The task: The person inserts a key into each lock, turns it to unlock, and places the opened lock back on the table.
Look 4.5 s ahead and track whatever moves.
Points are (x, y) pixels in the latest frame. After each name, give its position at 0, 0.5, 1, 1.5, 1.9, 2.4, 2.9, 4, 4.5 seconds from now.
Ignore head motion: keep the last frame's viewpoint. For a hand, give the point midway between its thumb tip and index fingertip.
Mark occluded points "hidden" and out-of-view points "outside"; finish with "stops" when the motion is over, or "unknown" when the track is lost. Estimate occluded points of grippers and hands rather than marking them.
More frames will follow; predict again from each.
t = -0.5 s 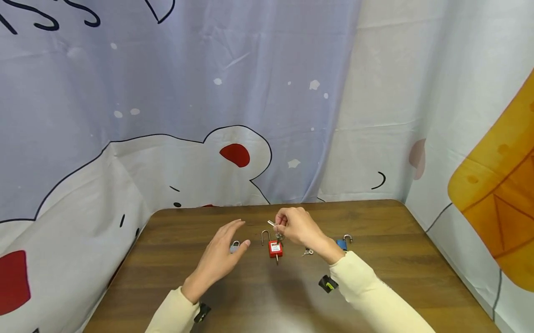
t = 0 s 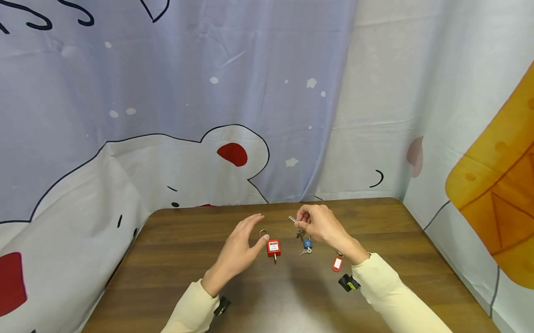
bunch of silver keys: (298, 228) (307, 227) (301, 234) (297, 242) (294, 247) (289, 247) (288, 247) (297, 246) (302, 249)
left hand: (264, 225) (278, 222) (284, 222) (283, 232) (282, 232) (281, 232) (276, 233) (248, 221) (235, 231)
right hand: (293, 222) (302, 220) (297, 227) (293, 235) (289, 237) (284, 238) (280, 245) (291, 245) (296, 248)

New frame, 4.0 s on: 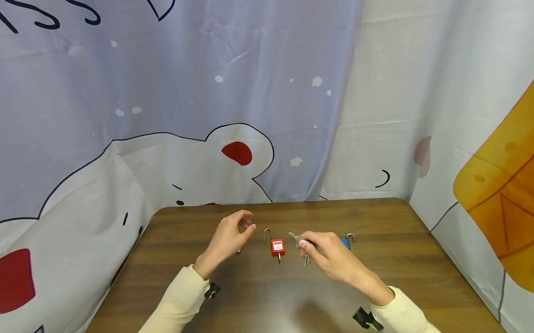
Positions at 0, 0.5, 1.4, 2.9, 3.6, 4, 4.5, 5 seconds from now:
silver padlock: (235, 247) (235, 247) (237, 244) (232, 244) (239, 226) (251, 218) (263, 213) (271, 212)
bunch of silver keys: (302, 246) (307, 249) (307, 252) (307, 250) (304, 240) (303, 233) (300, 234) (295, 236)
left hand: (252, 221) (239, 230) (237, 244) (233, 243) (243, 225) (254, 217) (265, 209) (271, 207)
right hand: (296, 245) (301, 248) (300, 251) (301, 249) (298, 238) (297, 230) (294, 230) (289, 233)

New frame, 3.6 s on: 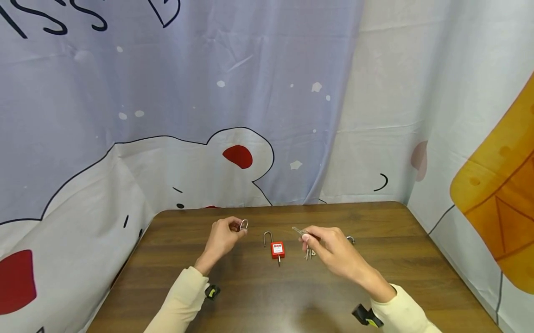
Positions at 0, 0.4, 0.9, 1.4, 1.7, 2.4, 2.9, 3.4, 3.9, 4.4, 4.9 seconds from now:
silver padlock: (241, 227) (253, 218) (266, 211) (273, 210) (274, 209) (278, 214) stops
bunch of silver keys: (305, 240) (304, 233) (300, 234) (296, 237) (293, 238) stops
left hand: (243, 227) (254, 219) (266, 210) (272, 209) (272, 207) (275, 211) (276, 212) stops
right hand: (299, 238) (298, 230) (295, 231) (289, 233) (287, 234) stops

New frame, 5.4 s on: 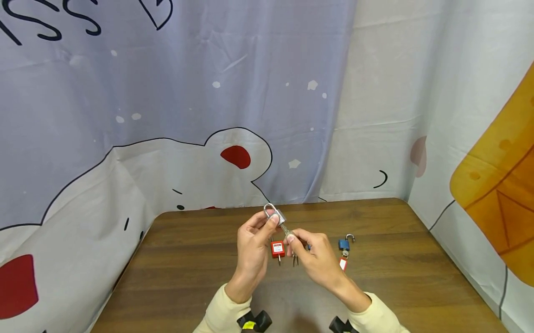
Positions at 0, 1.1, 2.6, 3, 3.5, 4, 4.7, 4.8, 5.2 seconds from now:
silver padlock: (275, 216) (282, 222) (292, 233) (290, 237) (289, 246) (289, 248) (288, 252) stops
bunch of silver keys: (291, 242) (294, 251) (291, 256) (286, 262) (286, 270) (283, 272) (280, 276) stops
left hand: (274, 214) (282, 221) (293, 234) (291, 240) (290, 249) (290, 251) (287, 254) stops
right hand: (283, 239) (284, 239) (303, 229) (295, 230) (286, 243) (288, 242) (291, 242) (291, 241) (287, 237)

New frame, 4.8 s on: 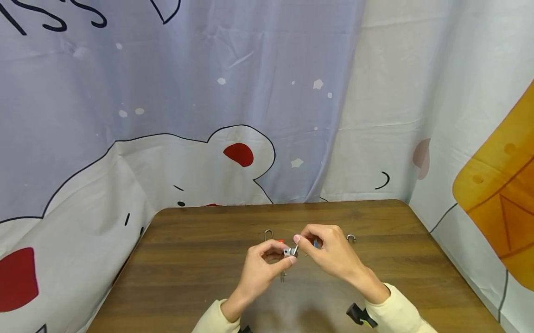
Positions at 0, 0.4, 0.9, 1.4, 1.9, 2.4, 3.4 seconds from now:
silver padlock: (291, 251) (289, 251) (283, 250) (270, 247) (260, 239) (251, 239) hidden
bunch of silver keys: (283, 275) (281, 274) (276, 274) (265, 270) (255, 259) (250, 256) hidden
left hand: (290, 253) (288, 252) (281, 252) (269, 248) (258, 241) (251, 240) unknown
right hand: (295, 240) (291, 236) (293, 242) (292, 234) (291, 245) (289, 267) unknown

